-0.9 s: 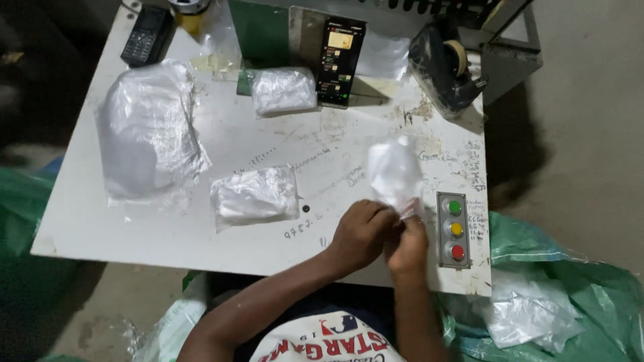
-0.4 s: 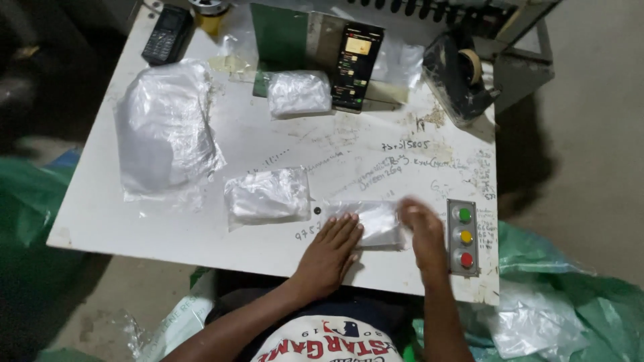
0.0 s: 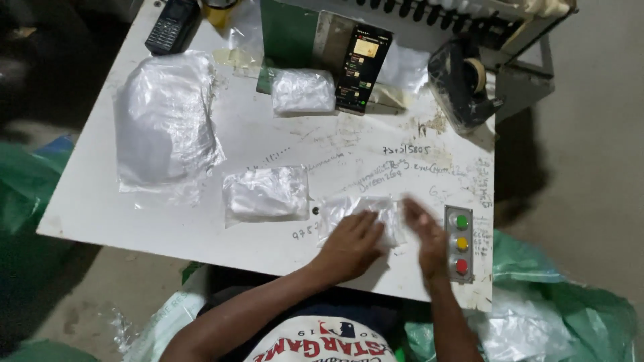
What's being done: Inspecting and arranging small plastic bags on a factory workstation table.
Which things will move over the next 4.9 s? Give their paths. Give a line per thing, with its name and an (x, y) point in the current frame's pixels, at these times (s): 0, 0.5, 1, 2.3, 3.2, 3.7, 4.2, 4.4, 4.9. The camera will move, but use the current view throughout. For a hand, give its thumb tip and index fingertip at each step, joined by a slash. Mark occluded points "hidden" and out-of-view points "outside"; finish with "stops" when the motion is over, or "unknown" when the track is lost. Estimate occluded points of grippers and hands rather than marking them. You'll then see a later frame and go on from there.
small packet of clear plastic bags: (360, 221) (352, 253) (345, 275) (349, 198) (536, 296) hidden hidden hidden hidden
small packet of clear plastic bags: (266, 194) (266, 194) (266, 194) (266, 194) (263, 191) (331, 238) (314, 239) (312, 240) (318, 261)
left hand: (376, 244)/(378, 224) (339, 226)/(338, 219) (344, 245)/(339, 239) (359, 214)/(360, 213) (321, 220)/(315, 201) (307, 202)/(313, 206) (281, 210)/(276, 200) (289, 207)/(289, 201) (313, 227)/(315, 222)
right hand: (409, 223)/(401, 206) (387, 246)/(393, 226) (358, 249)/(354, 241) (497, 138)/(497, 145) (501, 288)/(512, 289) (394, 157)/(407, 149) (338, 91)/(379, 87) (338, 93)/(381, 88) (327, 233)/(323, 223)

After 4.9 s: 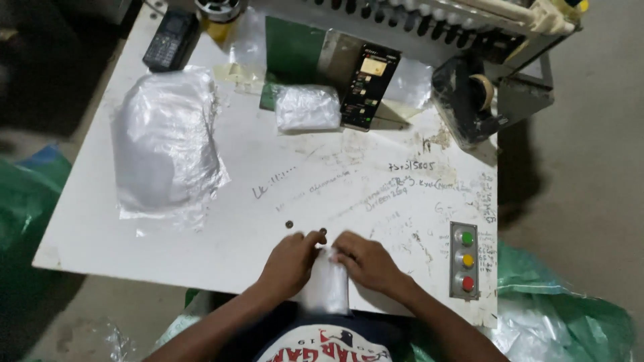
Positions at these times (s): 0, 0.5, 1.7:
small packet of clear plastic bags: (325, 280) (323, 286) (316, 221)
left hand: (321, 247)/(322, 241) (321, 263)/(314, 234) (325, 239)/(323, 233)
right hand: (335, 253)/(331, 243) (330, 270)/(339, 271) (486, 165)/(485, 164)

